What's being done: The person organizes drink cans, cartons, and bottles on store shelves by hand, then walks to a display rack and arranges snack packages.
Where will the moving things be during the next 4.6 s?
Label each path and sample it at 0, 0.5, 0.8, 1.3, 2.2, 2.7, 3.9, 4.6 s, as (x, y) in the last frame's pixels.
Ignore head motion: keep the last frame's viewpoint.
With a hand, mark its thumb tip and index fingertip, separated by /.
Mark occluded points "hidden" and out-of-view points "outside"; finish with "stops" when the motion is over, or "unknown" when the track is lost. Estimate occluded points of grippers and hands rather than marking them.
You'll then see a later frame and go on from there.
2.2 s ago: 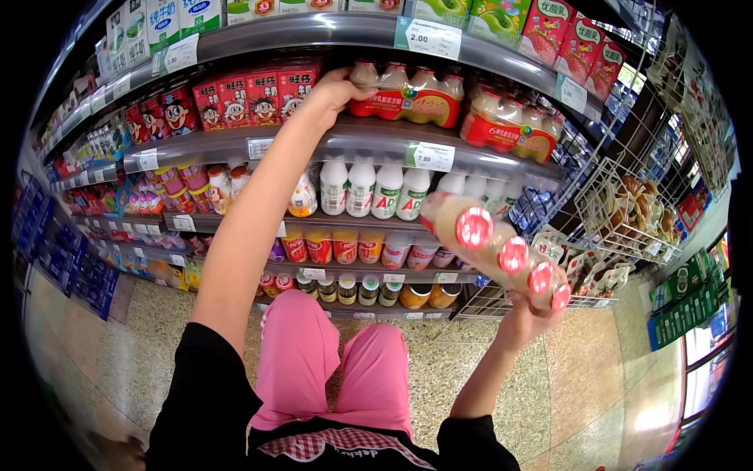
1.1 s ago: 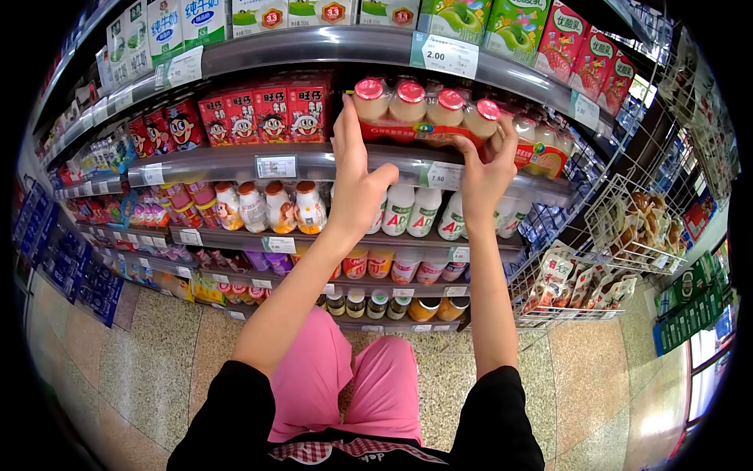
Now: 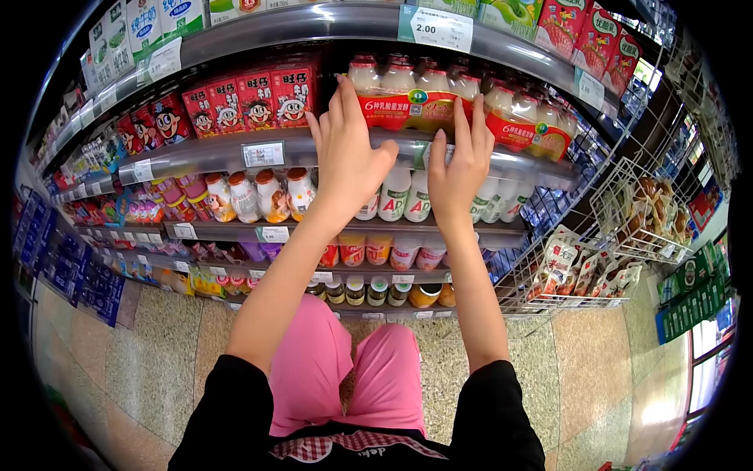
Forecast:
four-pack of white AD milk bottles: (497, 199) (497, 199) (497, 199) (497, 199) (497, 199) (497, 199) (488, 208) (487, 213)
left hand: (386, 143)/(341, 77) (385, 162)/(352, 90) (395, 273)/(381, 220) (361, 251)/(341, 210) (356, 238)/(328, 195) (362, 238)/(341, 201) (382, 261)/(382, 227) (378, 266)/(380, 234)
right hand: (442, 133)/(458, 101) (453, 159)/(473, 125) (414, 259)/(427, 232) (405, 253)/(415, 229) (411, 222)/(440, 197) (461, 229)/(479, 210) (536, 183)/(542, 178) (546, 204)/(538, 195)

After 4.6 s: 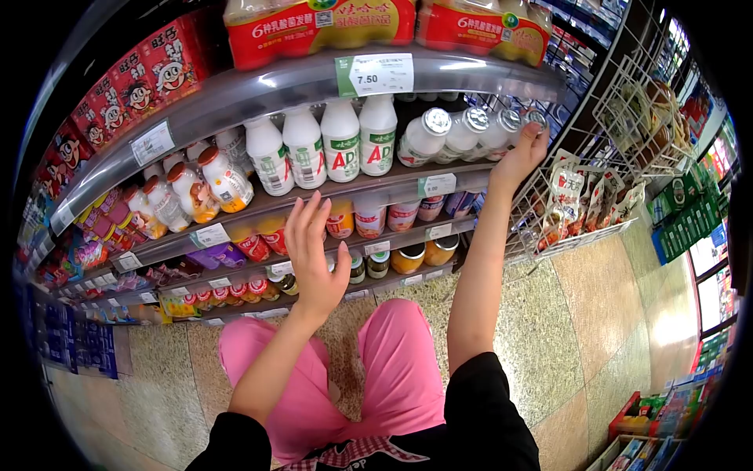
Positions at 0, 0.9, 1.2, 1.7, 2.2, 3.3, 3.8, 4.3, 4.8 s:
four-pack of white AD milk bottles: (468, 135) (423, 233) (388, 241) (400, 247) (385, 240) (401, 246) (405, 253) stops
four-pack of white AD milk bottles: hidden (430, 97) (430, 97) (429, 93) (430, 94) (456, 106) (457, 110) (455, 120) (450, 119)
left hand: (336, 244)/(325, 202) (391, 292)/(360, 242) (369, 277)/(338, 250) (373, 284)/(343, 254) (361, 278)/(330, 251) (379, 281)/(350, 248) (386, 283)/(363, 254) stops
right hand: (538, 122)/(523, 113) (497, 191)/(482, 172) (439, 184)/(432, 178) (456, 80)/(467, 73) (449, 78)/(456, 68) (472, 107)/(492, 102) (487, 91)/(508, 84) (512, 101)/(514, 92) (510, 86)/(508, 77)

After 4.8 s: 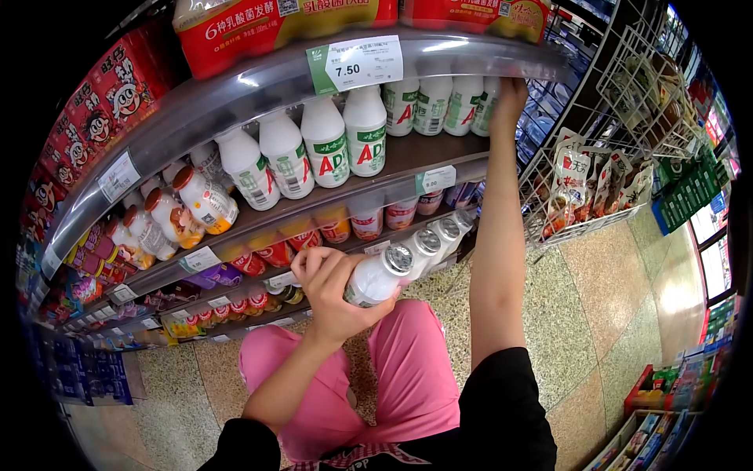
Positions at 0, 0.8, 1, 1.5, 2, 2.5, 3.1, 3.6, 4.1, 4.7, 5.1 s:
four-pack of white AD milk bottles: (412, 259) (411, 256) (408, 253) (427, 208) (478, 133) (472, 116) (457, 116) (448, 115) (452, 115) (439, 121) (439, 121)
left hand: (394, 291)/(366, 263) (394, 294)/(360, 264) (389, 294)/(349, 265) (403, 262)/(365, 224) (463, 190)/(436, 127) (450, 147)/(416, 99) (449, 199)/(421, 142) unknown
right hand: (503, 65)/(500, 56) (489, 126)/(503, 103) (491, 224)/(513, 189) (471, 199)/(480, 175) (513, 132)/(523, 115) (508, 124)/(522, 112) (524, 103)/(508, 95) (525, 92)/(491, 98) (518, 90)/(492, 90) (372, 185)/(396, 140) (349, 179)/(380, 135)

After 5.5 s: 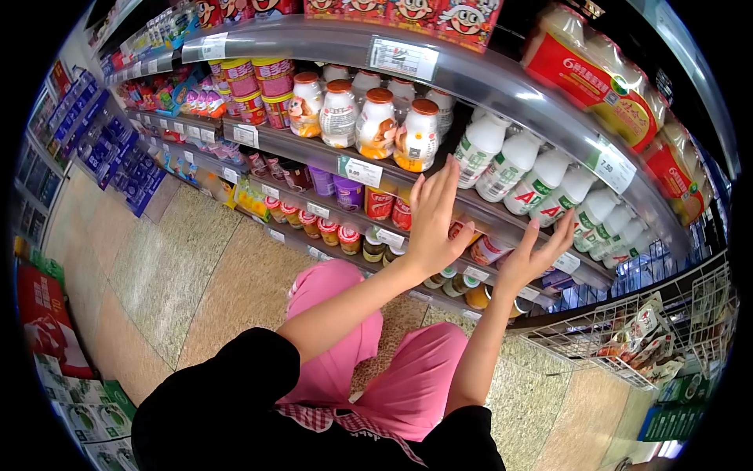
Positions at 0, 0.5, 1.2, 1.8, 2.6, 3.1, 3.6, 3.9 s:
left hand: (470, 225)/(454, 160) (328, 152)/(294, 127) (316, 136)/(290, 113) (322, 142)/(283, 116) (350, 182)/(355, 190) unknown
right hand: (539, 220)/(573, 209) (421, 190)/(447, 157) (403, 170)/(441, 135) (404, 181)/(435, 152) (298, 209)/(324, 220) unknown

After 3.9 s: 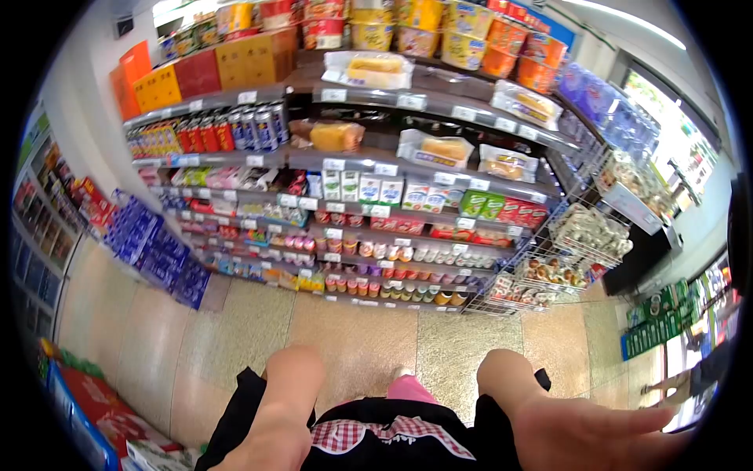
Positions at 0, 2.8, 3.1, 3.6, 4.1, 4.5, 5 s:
white chicken snack pouch: hidden hidden hidden hidden (623, 172) (615, 167) (611, 158)

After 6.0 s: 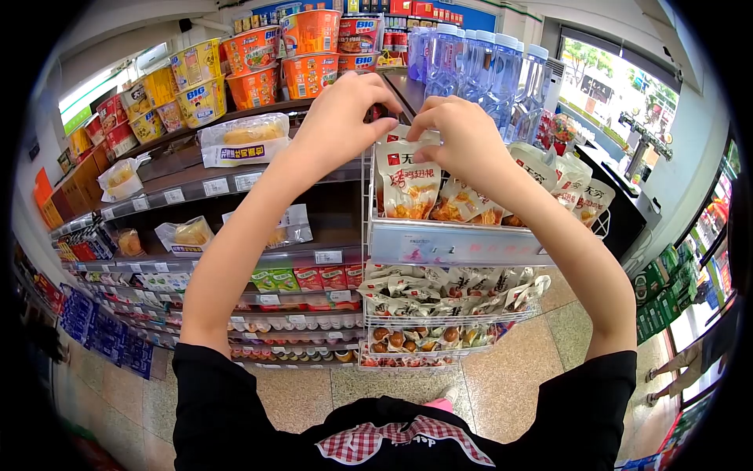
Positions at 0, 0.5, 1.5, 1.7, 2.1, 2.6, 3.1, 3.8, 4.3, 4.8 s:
white chicken snack pouch: (408, 180) (414, 178) (408, 177) (407, 176) (401, 177) (380, 178) hidden hidden hidden hidden
white chicken snack pouch: (465, 200) (465, 200) (471, 186) (478, 183) (460, 164) (423, 186) (415, 183) (411, 183) (417, 182) (419, 183)
left hand: (387, 126)/(388, 114) (390, 146)/(384, 137) (388, 137)/(397, 137) (386, 133)/(397, 133) (386, 130)/(398, 132) (386, 129)/(398, 129) (384, 129)/(403, 121) (391, 127)/(395, 121) (392, 155)/(387, 139) (396, 153)/(387, 141)
right hand: (421, 155)/(418, 136) (427, 154)/(430, 139) (489, 168)/(503, 157) (498, 150)/(506, 141) (478, 105)/(476, 95) (426, 149)/(423, 139) (419, 147)/(414, 139) (418, 152)/(413, 145) (435, 149)/(436, 138) (434, 153)/(440, 145)

